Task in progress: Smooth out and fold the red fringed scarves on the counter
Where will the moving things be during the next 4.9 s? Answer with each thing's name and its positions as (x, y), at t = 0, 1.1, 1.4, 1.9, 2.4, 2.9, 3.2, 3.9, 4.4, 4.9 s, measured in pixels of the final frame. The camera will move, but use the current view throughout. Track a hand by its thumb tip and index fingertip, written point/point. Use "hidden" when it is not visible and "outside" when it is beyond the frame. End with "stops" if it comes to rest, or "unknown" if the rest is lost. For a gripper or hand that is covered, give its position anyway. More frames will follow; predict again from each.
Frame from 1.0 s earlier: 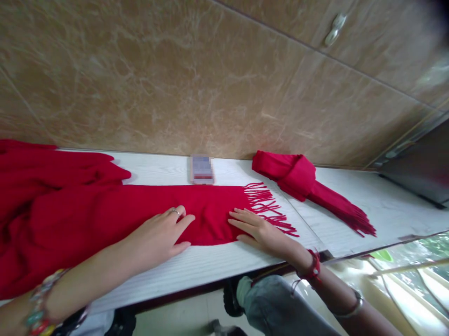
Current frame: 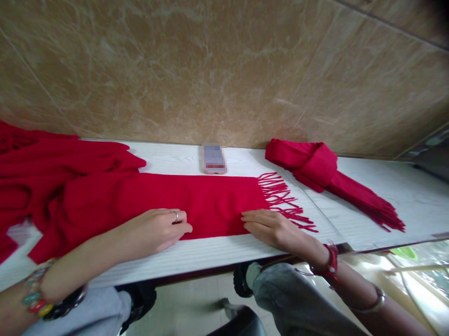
long red fringed scarf: (116, 198) (111, 197) (123, 201) (130, 197) (126, 195) (134, 194) (130, 195) (126, 195) (130, 194) (133, 194)
left hand: (180, 229)/(189, 233) (190, 235)/(187, 242) (210, 222)/(214, 201) (206, 224)/(211, 199) (205, 224)/(207, 195) (217, 215)/(214, 191) (217, 215)/(214, 190) unknown
right hand: (251, 231)/(244, 232) (255, 244)/(245, 237) (247, 234)/(237, 207) (255, 218)/(250, 192) (275, 204)/(273, 180) (275, 190)/(270, 184) (262, 205)/(259, 186) (267, 191)/(256, 186) (270, 188)/(260, 185) (272, 190)/(259, 187)

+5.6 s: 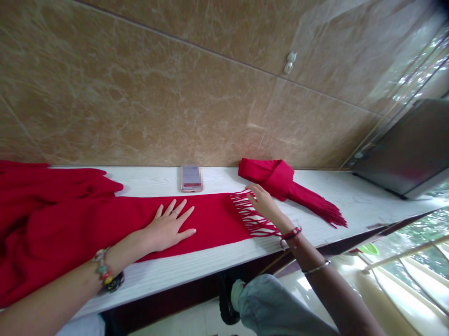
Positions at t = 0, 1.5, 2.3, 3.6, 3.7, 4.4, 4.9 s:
long red fringed scarf: (109, 219) (90, 209) (88, 218) (97, 218) (96, 219) (100, 216) (97, 213)
left hand: (195, 230)/(193, 208) (101, 238)/(143, 222) (106, 254)/(130, 251) (165, 235)/(165, 213) (166, 232)/(168, 213) (165, 222)/(158, 211) (155, 214)/(145, 215)
right hand: (247, 197)/(242, 190) (186, 249)/(177, 237) (192, 248)/(185, 244) (181, 234)/(183, 209) (185, 232)/(186, 206) (182, 225)/(184, 204) (182, 226)/(183, 205)

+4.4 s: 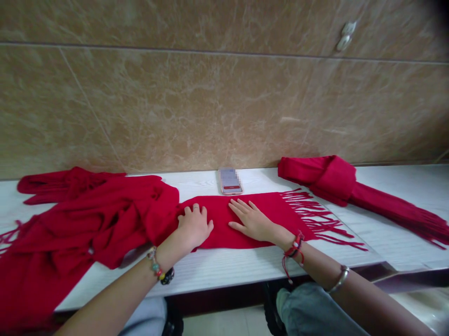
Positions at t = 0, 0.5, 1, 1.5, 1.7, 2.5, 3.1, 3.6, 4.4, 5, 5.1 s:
long red fringed scarf: (165, 213) (163, 210) (168, 215) (169, 214) (167, 214) (169, 214) (166, 217) (175, 222) (170, 230) (180, 227) (183, 226)
left hand: (213, 221)/(206, 211) (204, 213)/(196, 213) (211, 218)/(211, 212) (224, 217)/(223, 205) (223, 218)/(216, 202) (222, 218)/(214, 202) (225, 221)/(216, 204) (101, 212)/(87, 194) (48, 187)/(58, 173) (160, 253)/(170, 242) (163, 251)/(174, 244)
right hand: (229, 225)/(228, 205) (228, 225)/(227, 205) (228, 225)/(228, 205) (228, 224)/(227, 205) (242, 220)/(241, 201) (282, 202)/(279, 193) (255, 224)/(248, 208) (230, 233)/(223, 214) (212, 237)/(207, 217) (214, 234)/(207, 219) (213, 241)/(204, 229)

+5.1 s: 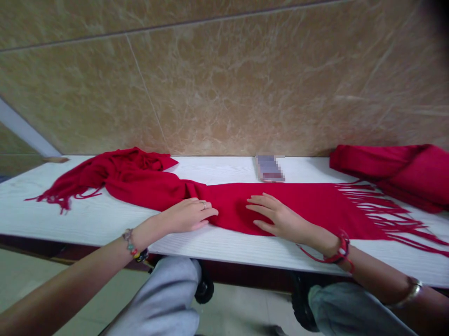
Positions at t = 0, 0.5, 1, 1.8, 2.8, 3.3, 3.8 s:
long red fringed scarf: (224, 203) (226, 200) (220, 202) (216, 204) (214, 207) stops
left hand: (208, 222)/(216, 218) (204, 208)/(214, 199) (200, 227)/(199, 233) (189, 200)/(192, 202) unknown
right hand: (254, 221)/(244, 209) (252, 234)/(242, 224) (251, 233)/(242, 229) (256, 231)/(246, 228) (263, 237)/(254, 235) (265, 235)/(257, 233) (265, 244)/(255, 245)

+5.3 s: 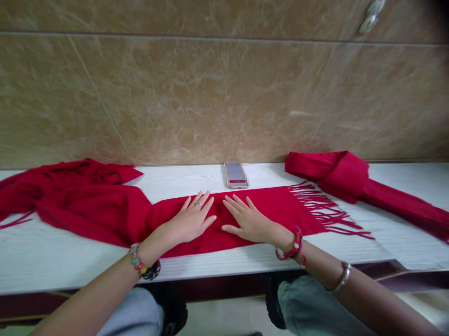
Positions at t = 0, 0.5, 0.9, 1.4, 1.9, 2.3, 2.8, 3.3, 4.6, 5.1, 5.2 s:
long red fringed scarf: (165, 215) (165, 214) (169, 214) (170, 216) (167, 218) (172, 216) (171, 216) (168, 218) (167, 229) stops
left hand: (215, 222)/(215, 203) (220, 215)/(216, 200) (225, 214)/(217, 196) (229, 224)/(218, 201) (231, 243)/(218, 206) (233, 223)/(222, 199) (231, 225)/(221, 201) (231, 224)/(221, 201) (95, 210)/(135, 195) (117, 205)/(120, 188) (105, 197)/(108, 180)
right hand: (222, 230)/(223, 203) (240, 213)/(238, 193) (261, 205)/(259, 191) (237, 220)/(235, 198) (273, 214)/(271, 198) (241, 218)/(237, 200) (304, 206)/(295, 195) (229, 208)/(224, 194) (186, 223)/(181, 212) stops

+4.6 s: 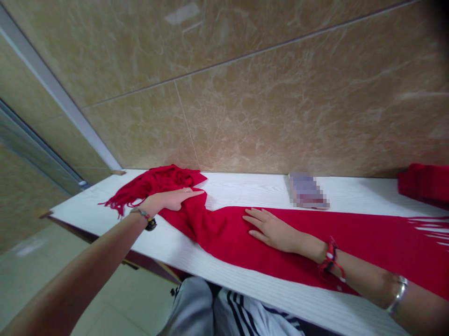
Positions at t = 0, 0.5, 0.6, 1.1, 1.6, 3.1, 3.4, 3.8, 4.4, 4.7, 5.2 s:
long red fringed scarf: (230, 233) (231, 234) (230, 233) (221, 232) (219, 230) (222, 233) (223, 234) (222, 235) (225, 239) (222, 235) (209, 236)
left hand: (181, 204)/(205, 195) (192, 201)/(194, 188) (185, 194)/(186, 180) (185, 207)/(174, 190) (162, 199)/(157, 184) (212, 214)/(216, 211) (214, 213)/(218, 209) (217, 211)/(218, 207) (226, 208)/(231, 204) (201, 188)/(207, 188) (205, 191)/(209, 192)
right hand: (249, 232)/(243, 219) (250, 233)/(242, 219) (251, 231)/(242, 220) (246, 248)/(234, 227) unknown

